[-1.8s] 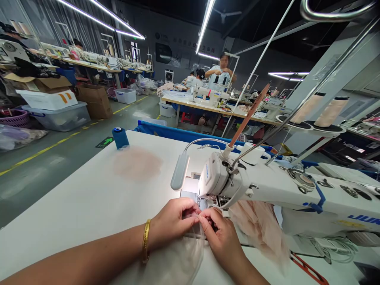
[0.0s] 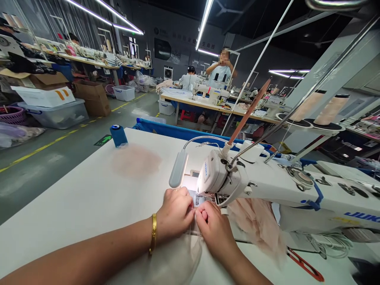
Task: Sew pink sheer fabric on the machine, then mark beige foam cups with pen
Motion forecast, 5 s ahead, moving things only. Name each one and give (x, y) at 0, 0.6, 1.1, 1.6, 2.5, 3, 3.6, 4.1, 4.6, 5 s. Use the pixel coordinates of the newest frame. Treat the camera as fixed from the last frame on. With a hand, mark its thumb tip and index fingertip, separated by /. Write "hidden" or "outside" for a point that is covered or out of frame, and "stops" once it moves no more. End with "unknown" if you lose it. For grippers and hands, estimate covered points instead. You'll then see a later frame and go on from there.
pink sheer fabric piece: (188, 244) (191, 238) (189, 231) (192, 233) (192, 227) (194, 221) (199, 210) (198, 212) (196, 219) (196, 214)
left hand: (190, 208)/(189, 212) (193, 212)/(194, 220) (192, 206)/(193, 214) (192, 214)/(191, 220) (192, 210)/(196, 214) (180, 230)/(183, 228) (187, 213)/(191, 216) (197, 215)/(192, 221) (188, 223)/(188, 233) (188, 217)/(188, 223)
right hand: (200, 210)/(201, 219) (206, 214)/(197, 214) (207, 212)/(198, 208) (205, 216)/(195, 209) (207, 214)/(198, 205) (198, 227)/(197, 228) (207, 209)/(202, 210) (206, 213)/(201, 217) (206, 226)/(199, 231) (207, 221)/(196, 219)

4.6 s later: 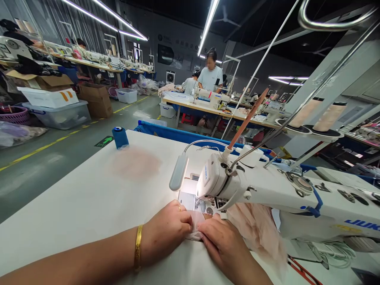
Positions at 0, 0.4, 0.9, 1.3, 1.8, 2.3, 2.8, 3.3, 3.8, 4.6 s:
pink sheer fabric piece: (195, 223) (196, 219) (195, 219) (194, 214) (194, 212) (201, 220) (200, 222) (198, 218) (198, 215) (194, 214)
left hand: (187, 228)/(187, 238) (187, 221)/(187, 227) (188, 224)/(187, 229) (193, 212)/(190, 220) (192, 218)/(187, 219) (181, 212)/(177, 218) (191, 231)/(189, 235) (189, 226)/(194, 231) (191, 219)/(192, 224) (191, 212)/(191, 219)
right hand: (205, 231)/(198, 236) (206, 225)/(195, 224) (206, 224)/(194, 222) (207, 220)/(196, 213) (207, 217)/(197, 207) (224, 218)/(211, 216) (213, 228)/(201, 225) (208, 231)/(196, 230) (210, 224)/(196, 214) (205, 224)/(194, 220)

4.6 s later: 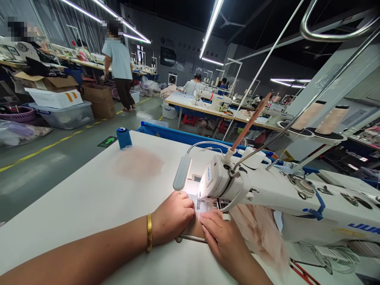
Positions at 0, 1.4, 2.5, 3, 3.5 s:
pink sheer fabric piece: (197, 214) (114, 265) (110, 167) (98, 169) (98, 169)
blue rectangular weight: (124, 139) (124, 139) (124, 139) (119, 133) (146, 171)
left hand: (193, 212)/(193, 219) (152, 210)/(160, 201) (126, 149)/(131, 151) (121, 135)/(119, 125) (145, 179)/(154, 167)
right hand: (207, 225)/(196, 220) (173, 226)/(165, 201) (145, 154)/(150, 155) (153, 159)/(157, 151) (163, 231)/(157, 223)

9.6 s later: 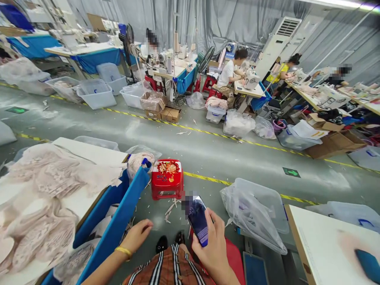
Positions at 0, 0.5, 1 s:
black smartphone: (198, 219) (225, 155) (240, 123)
left hand: (154, 225)/(153, 227) (184, 176)/(178, 179) (237, 115)/(240, 122)
right hand: (200, 232)/(206, 209) (224, 165)/(232, 148) (239, 124)/(245, 123)

